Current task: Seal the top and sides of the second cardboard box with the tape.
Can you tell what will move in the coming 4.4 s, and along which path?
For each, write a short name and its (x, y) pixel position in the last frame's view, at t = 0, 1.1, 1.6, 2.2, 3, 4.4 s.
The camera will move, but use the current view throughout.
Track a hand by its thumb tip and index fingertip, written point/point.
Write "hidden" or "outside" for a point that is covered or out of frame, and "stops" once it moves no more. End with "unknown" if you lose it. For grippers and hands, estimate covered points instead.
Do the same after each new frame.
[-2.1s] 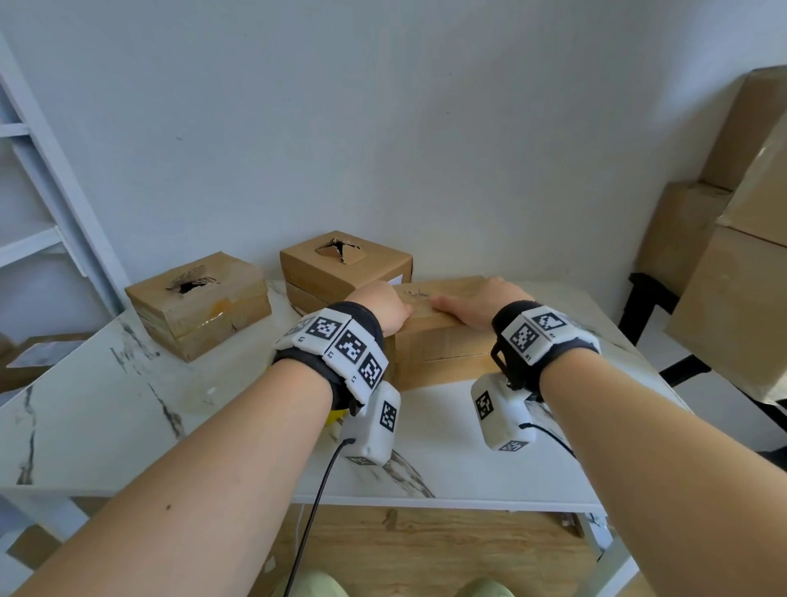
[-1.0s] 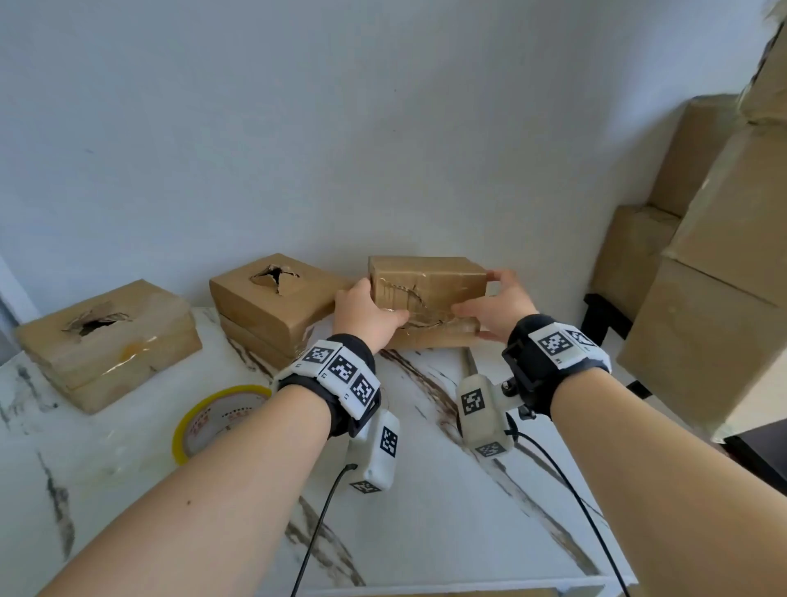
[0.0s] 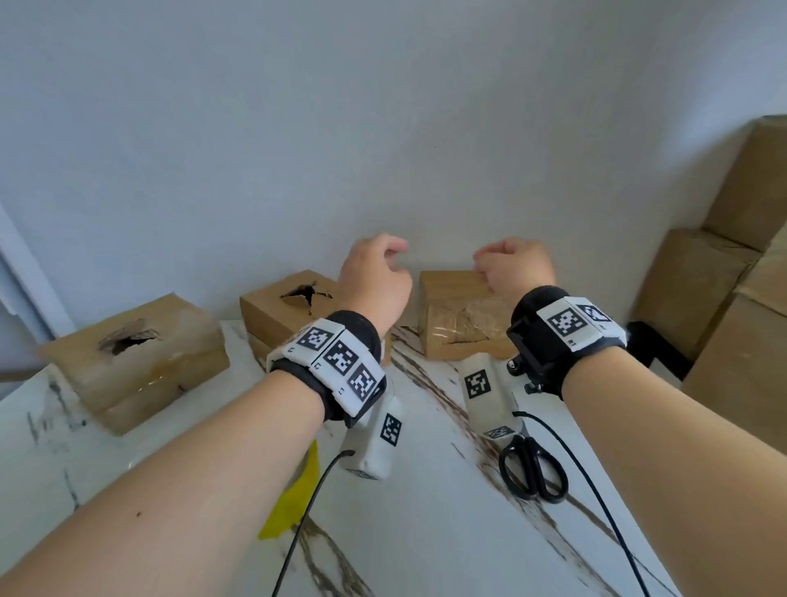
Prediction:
cardboard box with white label: (295, 315) (324, 346) (410, 405) (414, 415) (407, 420) (416, 420)
left hand: (389, 271)/(403, 242) (294, 306)/(278, 310) (361, 355)/(361, 351) (390, 348)/(372, 327) (379, 341)/(376, 327) (382, 350)/(404, 342)
right hand: (482, 259)/(469, 255) (369, 314)/(379, 312) (474, 358)/(471, 348) (427, 367)/(450, 338) (404, 370)/(407, 361) (425, 372)/(423, 362)

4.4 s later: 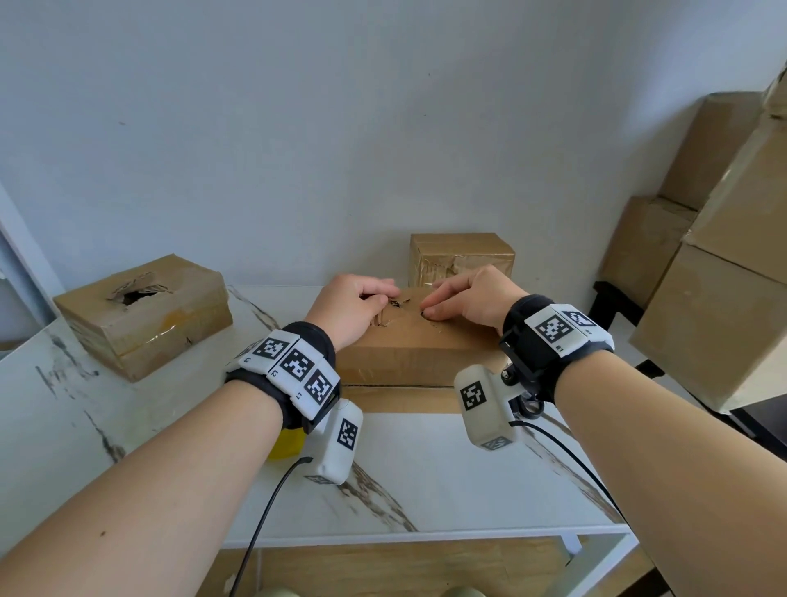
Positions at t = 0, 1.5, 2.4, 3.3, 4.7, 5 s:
yellow tape roll: (289, 442) (290, 410) (266, 266) (291, 250) (329, 259) (331, 248)
left hand: (382, 295)/(402, 289) (297, 439)/(296, 408) (249, 253)/(223, 252) (306, 194)/(267, 218) (323, 259)/(328, 249) (328, 244)/(333, 239)
right hand: (423, 311)/(420, 304) (336, 293)/(329, 299) (332, 238)/(317, 235) (314, 256)/(305, 218) (365, 257)/(339, 213) (366, 242)/(335, 199)

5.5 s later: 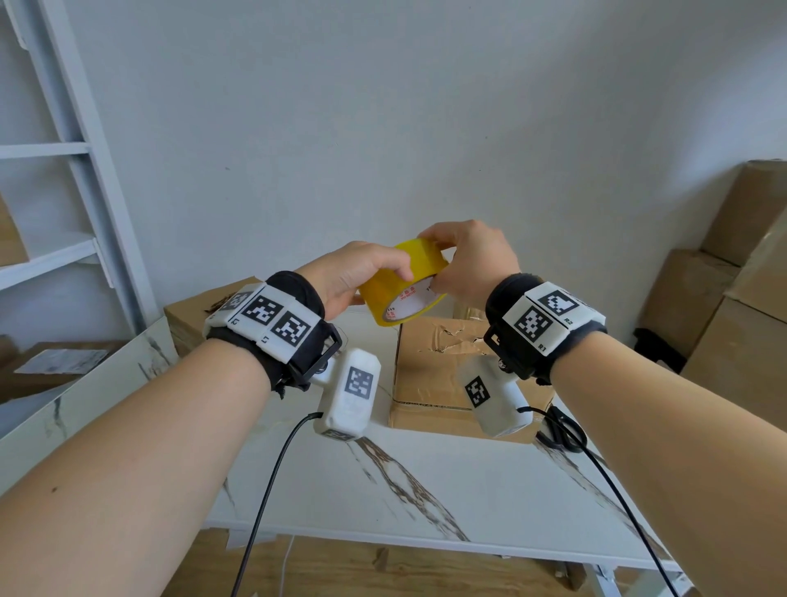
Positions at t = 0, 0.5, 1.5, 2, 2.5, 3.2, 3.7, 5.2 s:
yellow tape roll: (405, 283) (403, 288) (410, 288) (423, 268) (400, 277) (407, 285) (403, 284) (398, 283)
left hand: (413, 282)/(417, 275) (425, 248)/(418, 258) (378, 269)/(394, 269) (402, 257)/(408, 259) (409, 265)/(411, 259) (416, 274)/(417, 264) (413, 257)/(416, 257) (422, 254)/(391, 273)
right hand: (438, 277)/(413, 238) (440, 278)/(410, 245) (442, 280)/(417, 241) (455, 276)/(439, 235) (445, 260)/(419, 252) (438, 262)/(436, 267) (435, 246)/(441, 250) (469, 252)/(471, 255)

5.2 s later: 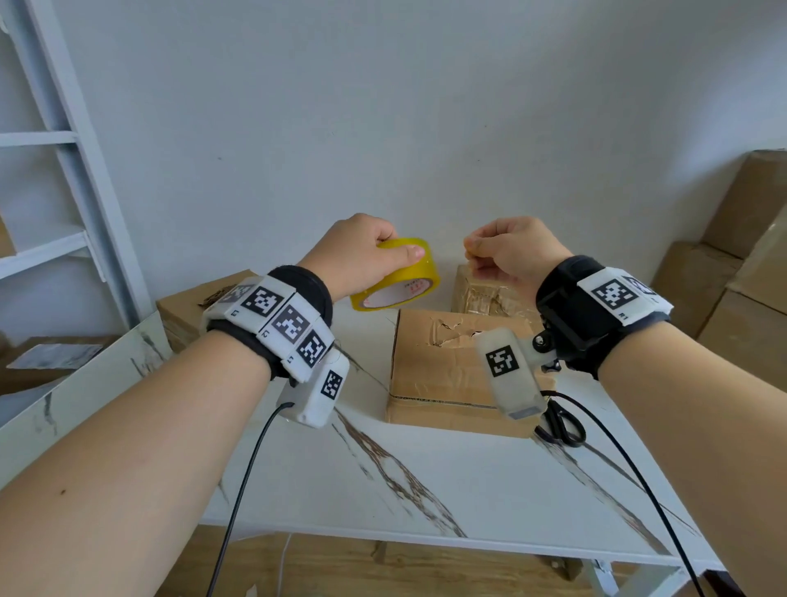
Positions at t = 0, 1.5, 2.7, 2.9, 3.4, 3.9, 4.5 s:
yellow tape roll: (395, 276) (363, 323) (367, 340) (371, 340) (366, 346) (366, 349) (367, 353)
left hand: (419, 246)/(387, 265) (407, 287)/(368, 300) (412, 323)/(372, 309) (414, 320)/(375, 307) (411, 329)/(371, 318) (411, 329)/(369, 327) (411, 330)/(369, 328)
right hand: (467, 244)/(469, 247) (525, 316)/(530, 316) (547, 339)/(557, 339) (548, 337)/(559, 337) (545, 342)/(557, 342) (544, 349)/(552, 351) (453, 319)/(476, 302)

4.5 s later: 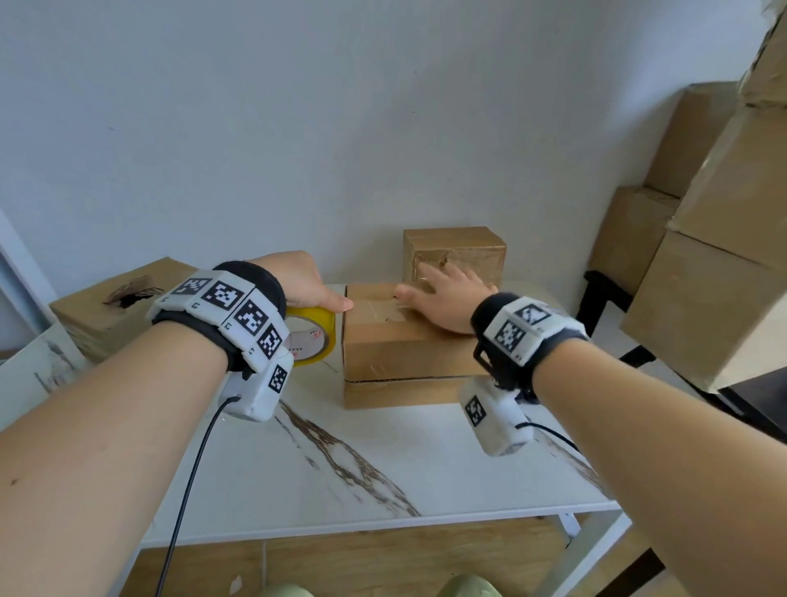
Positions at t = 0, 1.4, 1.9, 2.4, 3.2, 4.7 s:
cardboard box with white label: (413, 345) (394, 358) (361, 347) (339, 322) (375, 308) (408, 306)
yellow tape roll: (305, 335) (300, 339) (256, 307) (220, 301) (259, 251) (289, 292)
left hand: (352, 304)/(304, 307) (322, 291)/(294, 300) (282, 254)/(259, 284) (258, 253)/(237, 263) (306, 197)/(260, 201) (318, 232)/(297, 258)
right hand: (394, 288)/(421, 267) (341, 371)/(332, 285) (300, 339)/(305, 286) (301, 287)/(312, 230) (367, 271)/(358, 224) (427, 224)/(419, 222)

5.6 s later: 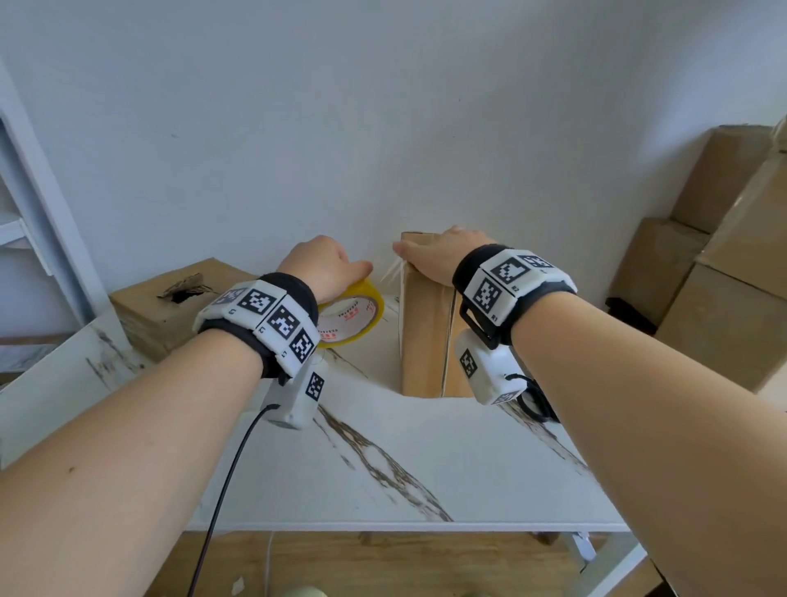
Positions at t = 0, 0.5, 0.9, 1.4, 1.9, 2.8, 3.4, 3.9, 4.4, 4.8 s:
cardboard box with white label: (435, 320) (436, 321) (437, 319) (455, 313) (461, 308) (459, 288) (452, 319) (455, 335) (437, 339) (429, 343)
yellow tape roll: (347, 314) (348, 313) (323, 331) (337, 313) (337, 306) (313, 319) (312, 336) (341, 340) (329, 340) (332, 340)
left hand: (368, 261)/(345, 282) (369, 252)/(356, 273) (359, 279)/(322, 301) (366, 255)/(355, 288) (363, 248)/(346, 282) (349, 266)/(325, 293) (352, 290)/(325, 311) (376, 302)/(341, 305) (360, 289)/(328, 320) (357, 289)/(333, 318)
right hand: (398, 244)/(441, 252) (390, 263)/(432, 264) (407, 268)/(438, 261) (431, 254)/(457, 258) (460, 240)/(481, 253) (487, 233)/(491, 251) (485, 273)/(481, 288) (499, 302)/(503, 308) (421, 292)/(428, 288) (385, 355)/(376, 285)

